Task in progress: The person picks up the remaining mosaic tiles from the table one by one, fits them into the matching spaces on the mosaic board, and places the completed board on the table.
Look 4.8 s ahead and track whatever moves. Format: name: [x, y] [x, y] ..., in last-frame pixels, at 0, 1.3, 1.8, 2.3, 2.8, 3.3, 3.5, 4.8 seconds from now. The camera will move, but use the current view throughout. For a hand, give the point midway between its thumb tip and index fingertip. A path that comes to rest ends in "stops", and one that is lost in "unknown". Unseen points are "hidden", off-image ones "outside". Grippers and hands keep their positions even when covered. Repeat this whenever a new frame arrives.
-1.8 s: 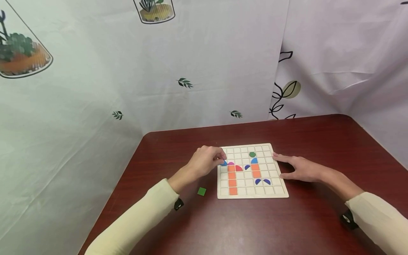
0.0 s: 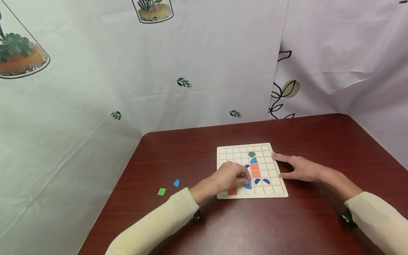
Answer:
left hand: [247, 185] [252, 190] [249, 183] [236, 167] [218, 163] [200, 163] [195, 165] [197, 191]

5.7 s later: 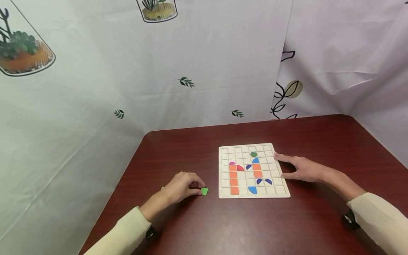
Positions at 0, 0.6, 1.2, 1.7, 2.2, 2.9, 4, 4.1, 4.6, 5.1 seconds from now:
green square tile: [204, 191] [205, 192] [205, 192] [204, 189] [205, 182] [218, 177] [246, 179] [248, 179] [259, 183] [262, 189]
left hand: [200, 193] [200, 194] [201, 194] [199, 189] [200, 182] [214, 176] [243, 176] [246, 177] [257, 182] [258, 186]

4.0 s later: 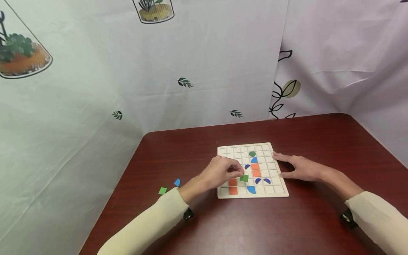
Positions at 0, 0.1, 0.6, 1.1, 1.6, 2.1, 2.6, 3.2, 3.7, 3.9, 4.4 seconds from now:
green square tile: [244, 178] [247, 179] [257, 183] [260, 188] stops
left hand: [241, 176] [244, 177] [255, 182] [257, 186] [257, 187] [257, 188] [254, 184] [234, 165] [210, 162] [203, 163] [186, 167]

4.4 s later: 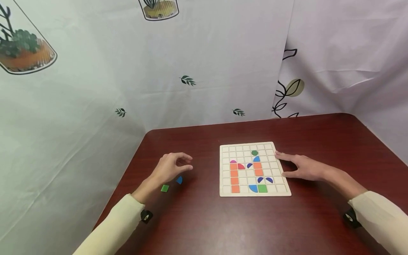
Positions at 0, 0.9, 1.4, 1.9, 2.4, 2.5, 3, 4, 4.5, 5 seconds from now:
green square tile: [164, 188] [164, 188] [165, 188] [165, 188] [166, 187] [165, 187] [165, 186] [172, 177] [188, 169] [207, 167]
left hand: [189, 165] [164, 182] [162, 188] [161, 188] [162, 188] [161, 188] [160, 189] [167, 178] [182, 170] [202, 167]

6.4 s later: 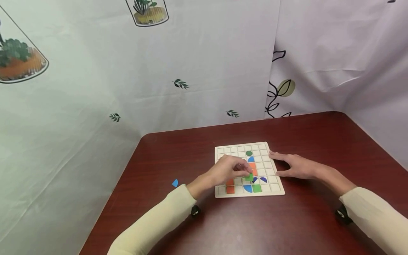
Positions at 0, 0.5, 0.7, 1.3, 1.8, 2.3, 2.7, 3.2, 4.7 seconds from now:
green square tile: [249, 178] [260, 183] [264, 185] [265, 188] stops
left hand: [249, 177] [261, 182] [264, 184] [265, 187] [265, 187] [265, 188] [266, 188] [253, 175] [186, 165]

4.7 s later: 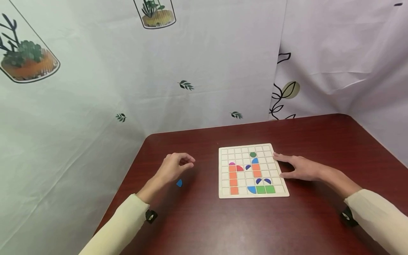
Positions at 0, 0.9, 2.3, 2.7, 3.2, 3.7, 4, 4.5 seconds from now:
blue quarter-circle tile: [180, 183] [180, 183] [181, 182] [182, 182] [181, 181] [184, 176] [189, 173] [200, 168]
left hand: [191, 165] [180, 178] [180, 183] [181, 183] [180, 184] [183, 179] [187, 175] [198, 169]

